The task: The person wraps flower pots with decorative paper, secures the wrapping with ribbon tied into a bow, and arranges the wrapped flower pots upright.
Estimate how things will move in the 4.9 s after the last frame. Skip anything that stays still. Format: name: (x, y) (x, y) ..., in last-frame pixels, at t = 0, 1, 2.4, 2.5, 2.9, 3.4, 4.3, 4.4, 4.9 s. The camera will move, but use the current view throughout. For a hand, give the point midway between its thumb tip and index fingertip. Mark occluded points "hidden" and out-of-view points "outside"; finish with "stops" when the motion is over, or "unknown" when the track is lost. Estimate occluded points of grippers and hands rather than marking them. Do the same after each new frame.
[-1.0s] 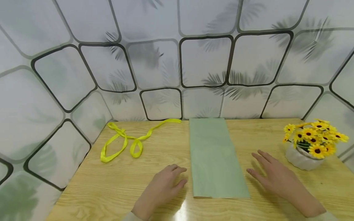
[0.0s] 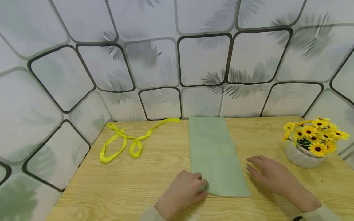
green and tan wrapping paper: (215, 154) (216, 154) (220, 156) (220, 156) (223, 156) (223, 156) (218, 154) (220, 154) (223, 154)
left hand: (206, 190) (208, 180) (201, 174) (201, 174) (200, 175) (199, 176) (202, 185) (202, 186) (202, 190)
right hand: (245, 166) (249, 174) (243, 187) (244, 188) (242, 182) (244, 183) (256, 182) (258, 181) (266, 181)

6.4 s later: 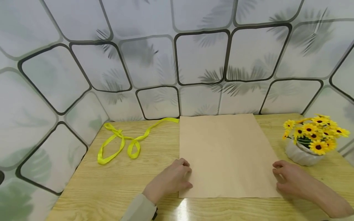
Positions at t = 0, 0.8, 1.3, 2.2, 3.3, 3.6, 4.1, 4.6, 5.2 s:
white pot of yellow flowers: (310, 141) (310, 141) (310, 141) (309, 142) (298, 138) (296, 138) (286, 132) (270, 131) (248, 129)
right hand: (275, 177) (298, 170) (320, 158) (313, 138) (302, 144) (302, 143) (291, 138) (275, 135) (252, 132)

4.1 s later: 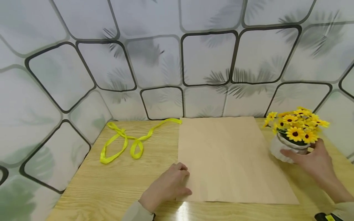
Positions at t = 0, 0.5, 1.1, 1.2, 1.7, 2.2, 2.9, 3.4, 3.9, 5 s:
white pot of yellow flowers: (293, 136) (277, 134) (254, 132) (250, 131) (231, 129) (216, 129) (201, 130) (201, 131) (203, 132) (197, 130)
left hand: (190, 184) (190, 185) (189, 185) (189, 185) (189, 185) (189, 184) (190, 185) (190, 185) (199, 168) (200, 139)
right hand: (298, 143) (281, 139) (258, 135) (254, 135) (235, 134) (219, 132) (205, 134) (205, 134) (208, 136) (213, 132)

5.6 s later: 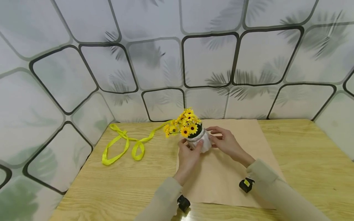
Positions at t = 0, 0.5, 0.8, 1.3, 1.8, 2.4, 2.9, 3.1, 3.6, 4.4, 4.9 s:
white pot of yellow flowers: (192, 131) (190, 131) (189, 131) (191, 132) (191, 132) (191, 138) (188, 140) (186, 141) (185, 143) (191, 143) (191, 142)
left hand: (193, 139) (192, 140) (190, 141) (193, 141) (195, 140) (200, 141) (198, 144) (197, 145) (195, 147) (192, 144) (192, 144)
right hand: (208, 133) (205, 132) (204, 135) (205, 136) (207, 134) (206, 133) (203, 135) (201, 137) (198, 138) (199, 141) (211, 135)

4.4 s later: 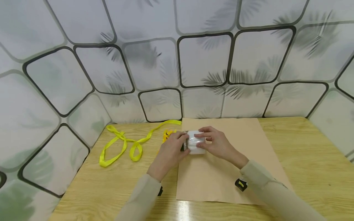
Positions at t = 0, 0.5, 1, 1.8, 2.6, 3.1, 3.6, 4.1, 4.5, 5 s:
left hand: (189, 144) (189, 144) (190, 143) (190, 141) (190, 142) (198, 140) (199, 141) (202, 141) (195, 141) (194, 141)
right hand: (196, 140) (208, 135) (257, 152) (267, 150) (266, 146) (270, 144) (270, 144) (269, 144) (274, 141) (271, 138)

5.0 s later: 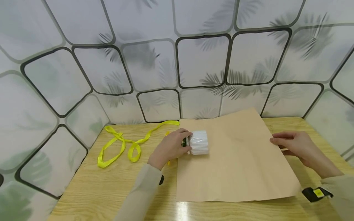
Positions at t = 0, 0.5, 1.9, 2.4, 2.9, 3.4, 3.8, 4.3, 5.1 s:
green and tan wrapping paper: (227, 157) (227, 153) (214, 158) (211, 153) (208, 152) (203, 149) (200, 149) (202, 149) (213, 156)
white pot of yellow flowers: (189, 142) (189, 143) (190, 143) (173, 140) stops
left hand: (192, 141) (192, 141) (192, 141) (190, 137) (191, 153) (178, 159) (172, 166) (180, 165) (234, 206)
right hand: (268, 138) (260, 122) (206, 111) (196, 114) (192, 116) (192, 114) (211, 113) (219, 115) (217, 119)

